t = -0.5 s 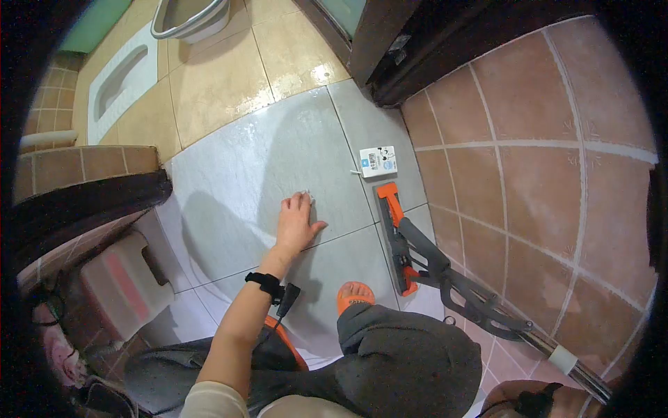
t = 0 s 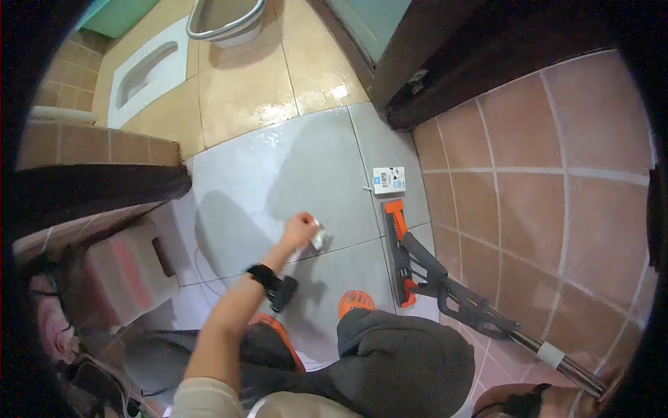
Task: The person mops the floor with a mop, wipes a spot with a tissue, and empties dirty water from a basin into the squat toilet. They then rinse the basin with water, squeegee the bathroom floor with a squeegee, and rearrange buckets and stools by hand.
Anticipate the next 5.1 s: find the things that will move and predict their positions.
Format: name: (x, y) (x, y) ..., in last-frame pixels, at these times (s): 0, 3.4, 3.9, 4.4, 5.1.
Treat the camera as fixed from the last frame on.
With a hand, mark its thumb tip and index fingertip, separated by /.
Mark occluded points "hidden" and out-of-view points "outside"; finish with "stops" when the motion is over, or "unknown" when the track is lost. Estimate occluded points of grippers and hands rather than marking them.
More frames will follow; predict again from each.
sponge mop with orange and grey head: (496, 319) hidden hidden (377, 265) (602, 350)

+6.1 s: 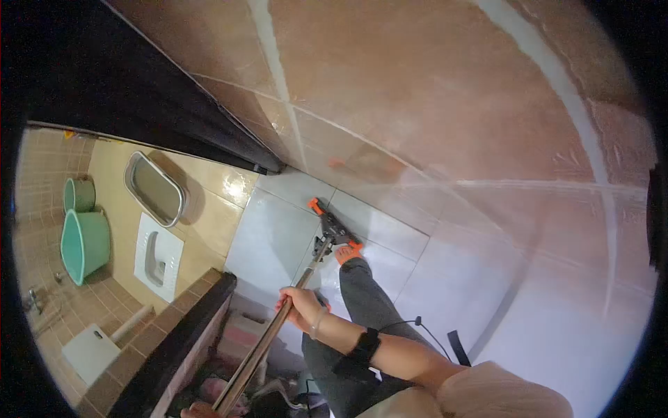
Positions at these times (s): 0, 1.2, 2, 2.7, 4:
sponge mop with orange and grey head: (287, 304) (149, 264) (283, 283) (167, 272) (143, 268)
left hand: outside (63, 309)/(69, 317) (212, 298)/(215, 301) (76, 322)/(81, 314) (61, 300)/(69, 312)
right hand: (282, 288)/(281, 294) (150, 255)/(149, 259) (317, 264)/(317, 266) (175, 257)/(172, 259) (165, 256)/(165, 258)

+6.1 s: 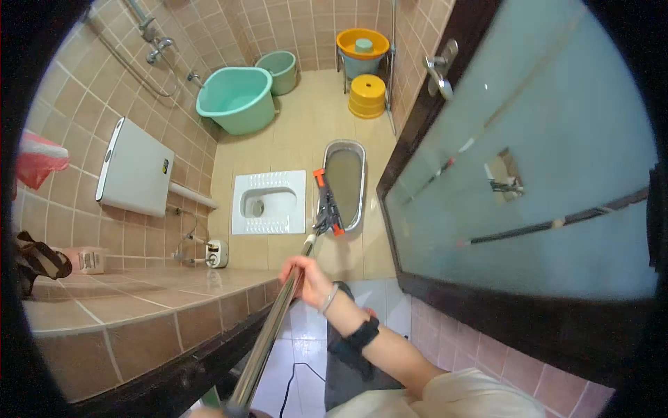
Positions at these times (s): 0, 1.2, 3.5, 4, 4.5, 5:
sponge mop with orange and grey head: (300, 263) (322, 146) hidden hidden (323, 106) (312, 42)
left hand: outside (302, 96)/(298, 128) unknown
right hand: (289, 261)/(291, 268) (316, 164)/(316, 164) unknown

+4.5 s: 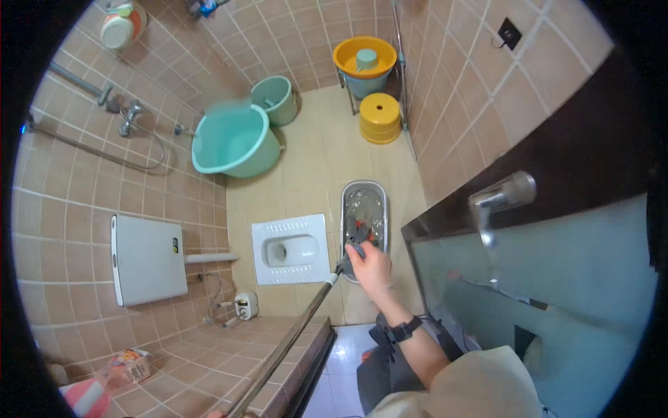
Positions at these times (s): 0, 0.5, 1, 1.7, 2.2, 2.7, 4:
sponge mop with orange and grey head: (318, 299) (268, 370) (75, 181) (113, 38) outside hidden outside
right hand: (352, 247)/(362, 253) (396, 196)/(398, 210) (238, 168)/(254, 147) (193, 79)/(201, 87) (305, 12)/(324, 4) unknown

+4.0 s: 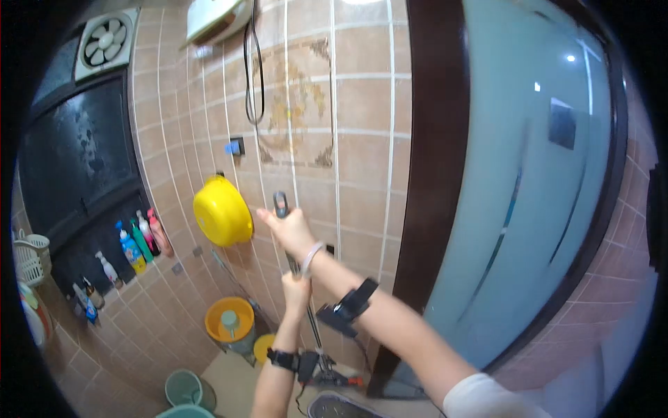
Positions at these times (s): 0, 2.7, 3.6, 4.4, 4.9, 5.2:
grey and white oblong basin: (339, 408) (339, 408) (339, 408) (339, 408) outside outside
dark-framed frosted glass door: (517, 199) hidden (473, 310) (423, 370) stops

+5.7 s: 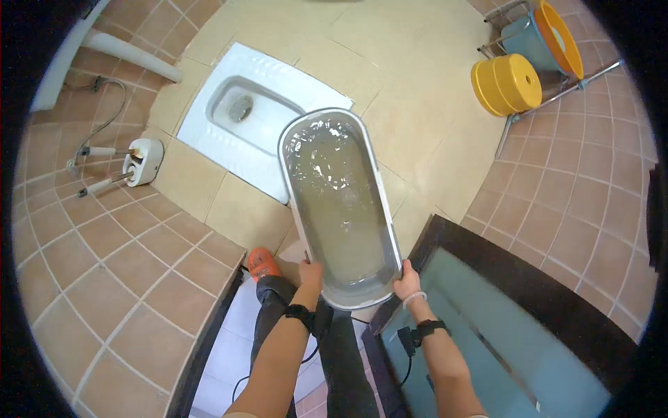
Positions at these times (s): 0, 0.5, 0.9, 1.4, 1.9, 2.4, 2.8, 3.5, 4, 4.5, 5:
grey and white oblong basin: (338, 207) (335, 203) (334, 200) (292, 178) (232, 137) (146, 96) (223, 36) outside outside (307, 2) (282, 18)
left hand: (318, 262)/(316, 259) (311, 274)/(315, 268) (299, 270)/(300, 256) (226, 225)/(213, 223) (95, 168)/(131, 158) unknown
right hand: (398, 277)/(401, 265) (399, 270)/(403, 257) (377, 253)/(385, 237) (217, 146)/(245, 151) (530, 261)/(521, 271) (616, 86)/(614, 94) unknown

